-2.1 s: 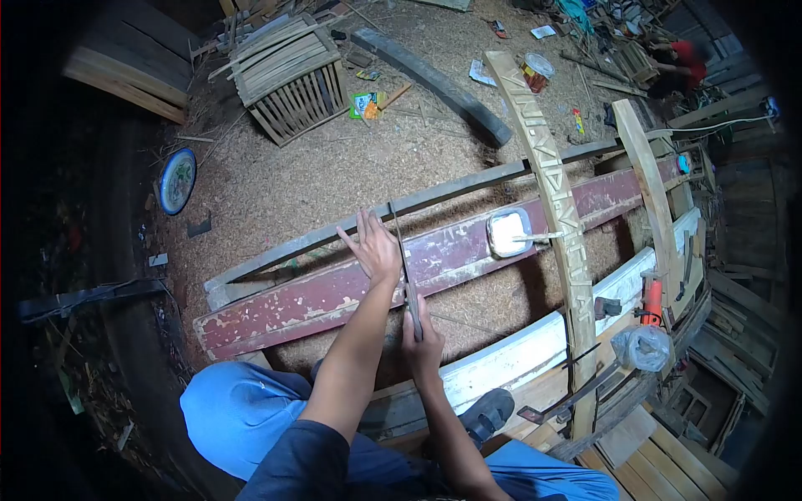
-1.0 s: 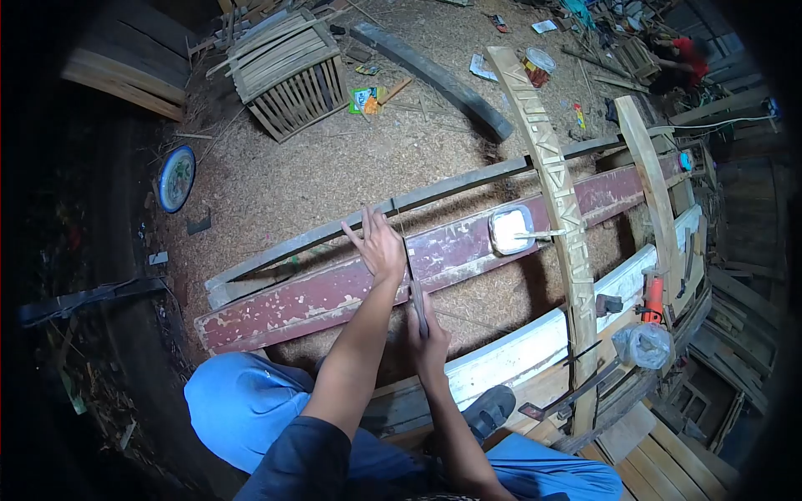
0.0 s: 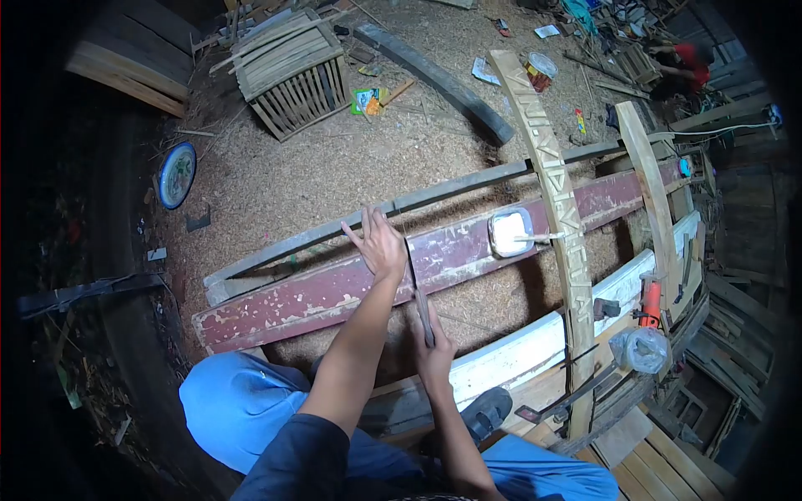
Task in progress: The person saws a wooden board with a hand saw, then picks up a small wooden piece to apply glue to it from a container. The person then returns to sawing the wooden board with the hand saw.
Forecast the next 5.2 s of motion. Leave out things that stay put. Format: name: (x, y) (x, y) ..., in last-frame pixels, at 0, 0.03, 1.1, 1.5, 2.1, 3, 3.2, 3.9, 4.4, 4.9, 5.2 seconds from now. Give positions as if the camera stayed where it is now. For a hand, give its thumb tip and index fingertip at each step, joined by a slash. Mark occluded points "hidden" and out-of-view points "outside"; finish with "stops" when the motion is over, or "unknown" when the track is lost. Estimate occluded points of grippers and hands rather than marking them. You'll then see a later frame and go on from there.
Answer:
hand saw: (415, 283) (416, 286) (413, 275) (417, 256) (431, 267) (540, 223) (552, 258) (453, 318) (436, 303) (444, 292) (447, 301)
small wooden piece: hidden hidden hidden hidden hidden (493, 327) (494, 396) (433, 427) (427, 423) (413, 432) (416, 441)
left hand: (384, 218)/(375, 205) (384, 218)/(375, 205) (388, 220)/(379, 207) (389, 215)/(384, 202) (401, 247)/(401, 232) (469, 327)/(475, 325) (471, 397)/(486, 404) (432, 430)/(438, 409) (425, 427)/(436, 396) (433, 449)/(440, 419) (433, 450)/(441, 421)
right hand: (418, 322)/(431, 302) (419, 324)/(432, 303) (415, 309)/(428, 287) (417, 298)/(432, 279) (429, 306)/(443, 289) (529, 345)/(557, 309) (517, 398)/(538, 375) (460, 432)/(470, 413) (454, 434)/(461, 415) (453, 432)/(461, 415) (450, 442)/(462, 431)

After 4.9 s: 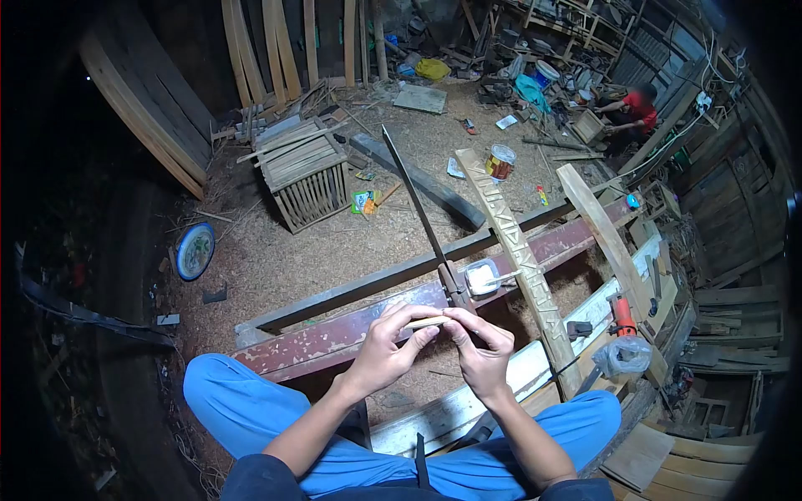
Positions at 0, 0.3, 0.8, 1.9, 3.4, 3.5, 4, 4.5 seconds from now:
hand saw: (429, 232) (430, 230) (426, 231) (412, 261) (397, 296) stops
small wooden piece: (425, 322) (427, 325) (424, 328) (413, 312) (385, 302) (385, 304) hidden hidden
left hand: (437, 330)/(438, 312) (438, 330)/(439, 312) (439, 330)/(441, 314) (427, 310)/(425, 303) (389, 307)/(390, 298) stops
right hand: (447, 321)/(448, 305) (446, 325)/(450, 305) (447, 329)/(450, 309) (447, 325)/(448, 297) (409, 324)/(421, 309) (404, 330)/(416, 315) (400, 329)/(407, 316) (401, 329)/(408, 316)

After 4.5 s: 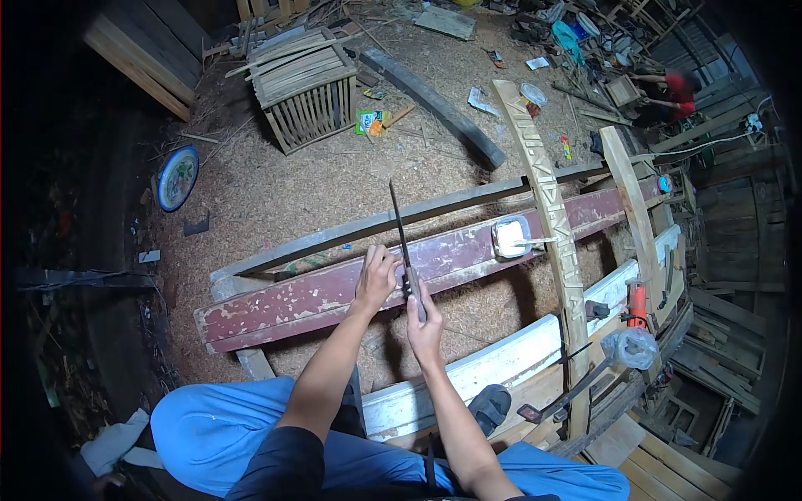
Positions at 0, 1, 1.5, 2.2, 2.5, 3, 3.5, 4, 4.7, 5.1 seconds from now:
hand saw: (406, 254) (407, 264) (407, 269) (409, 262) (409, 275) (416, 288) (408, 250) (410, 256) (412, 265) (411, 267)
left hand: (394, 260)/(396, 256) (399, 258)/(399, 256) (391, 224)/(384, 210) (387, 231)/(377, 205) (384, 231)/(375, 204) (385, 230)/(374, 200) (384, 228)/(371, 197) (387, 230)/(376, 199) stops
right hand: (412, 296)/(422, 277) (411, 307)/(421, 288) (410, 309)/(420, 290) (413, 306)/(423, 288) (417, 318)/(427, 299) (427, 327)/(435, 308) (424, 293)/(428, 276) (421, 295)/(426, 278) (418, 302)/(424, 286) (418, 307)/(425, 289)

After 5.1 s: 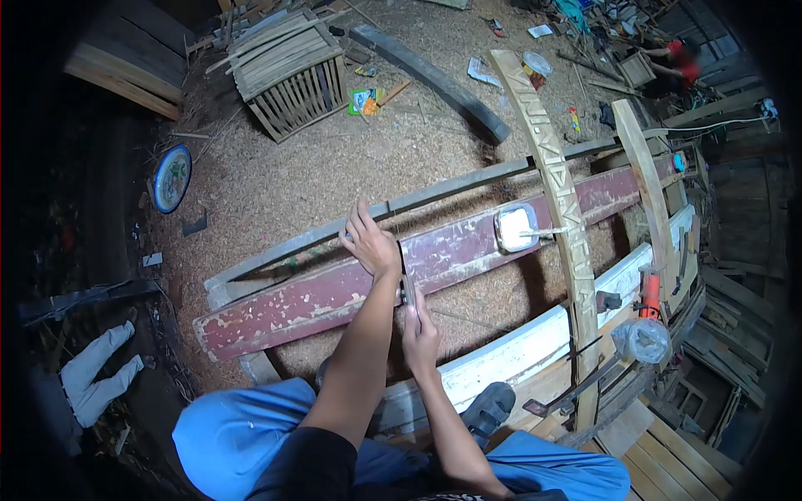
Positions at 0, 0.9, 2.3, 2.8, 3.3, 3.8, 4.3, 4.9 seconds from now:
hand saw: (403, 269) (412, 287) (409, 275) (408, 242) (407, 257) (405, 259) (412, 284) (409, 244)
right hand: (413, 313)/(420, 292) (427, 330)/(432, 312) (422, 328)/(427, 310) (416, 288)/(420, 273) (416, 309)/(421, 292) (415, 305)/(420, 288) (420, 336)/(425, 320) (413, 286)/(418, 271)

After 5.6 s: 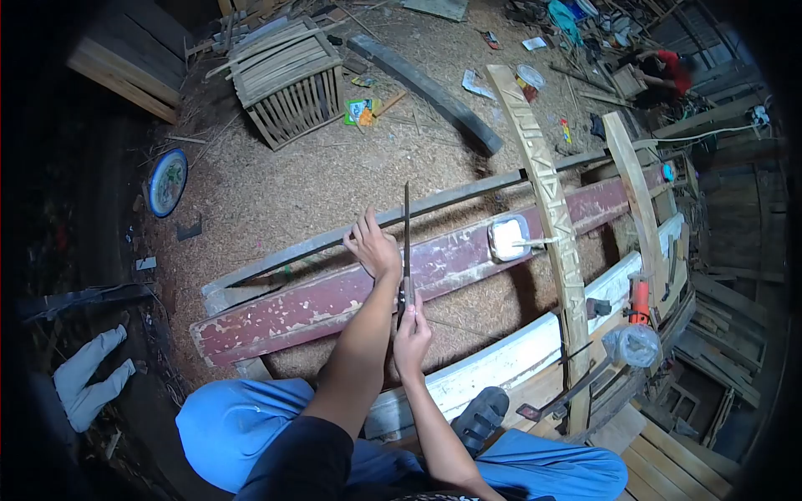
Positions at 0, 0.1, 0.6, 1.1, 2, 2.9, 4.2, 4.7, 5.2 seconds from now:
hand saw: (407, 261) (407, 261) (401, 275) (408, 293) (410, 300) (402, 278) (401, 273) (406, 281) (410, 282)
left hand: (379, 230)/(370, 204) (380, 228)/(370, 203) (378, 238)/(365, 220) (377, 241)/(363, 216) (385, 251)/(380, 236) (391, 271)/(394, 265) (386, 267)/(390, 260) (390, 269)/(394, 263) (392, 272)/(396, 265)
right hand: (410, 306)/(413, 293) (410, 303)/(414, 290) (414, 308)/(418, 290) (421, 333)/(425, 314) (425, 345)/(428, 329) (414, 322)/(418, 305) (415, 314)/(417, 297) (424, 325)/(428, 307) (421, 328)/(424, 312)

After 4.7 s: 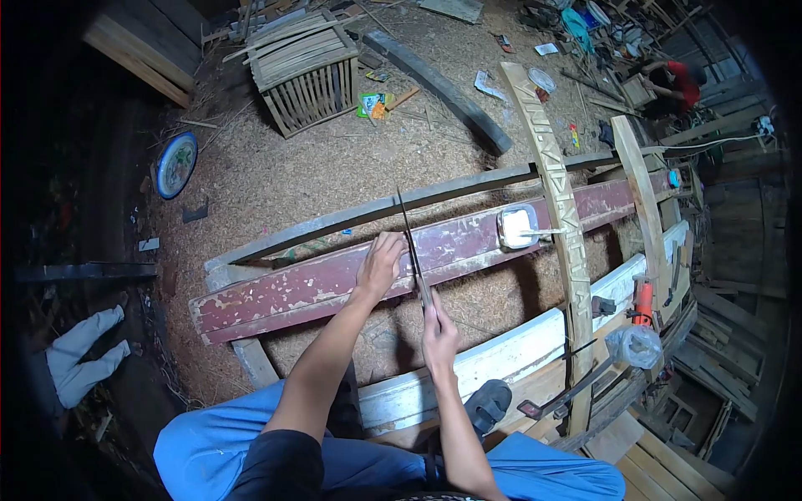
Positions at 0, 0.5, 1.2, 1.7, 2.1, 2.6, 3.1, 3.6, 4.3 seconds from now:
hand saw: (415, 261) (418, 263) (419, 251) (424, 269) (420, 264) (423, 245) (418, 244) (438, 264) (416, 238)
right hand: (431, 306)/(435, 289) (427, 310)/(431, 294) (430, 300)/(433, 283) (433, 312)/(436, 296) (433, 317)/(437, 301) (439, 291)/(440, 278) (434, 284)/(436, 270) (447, 313)/(450, 298) (428, 281)/(433, 265)

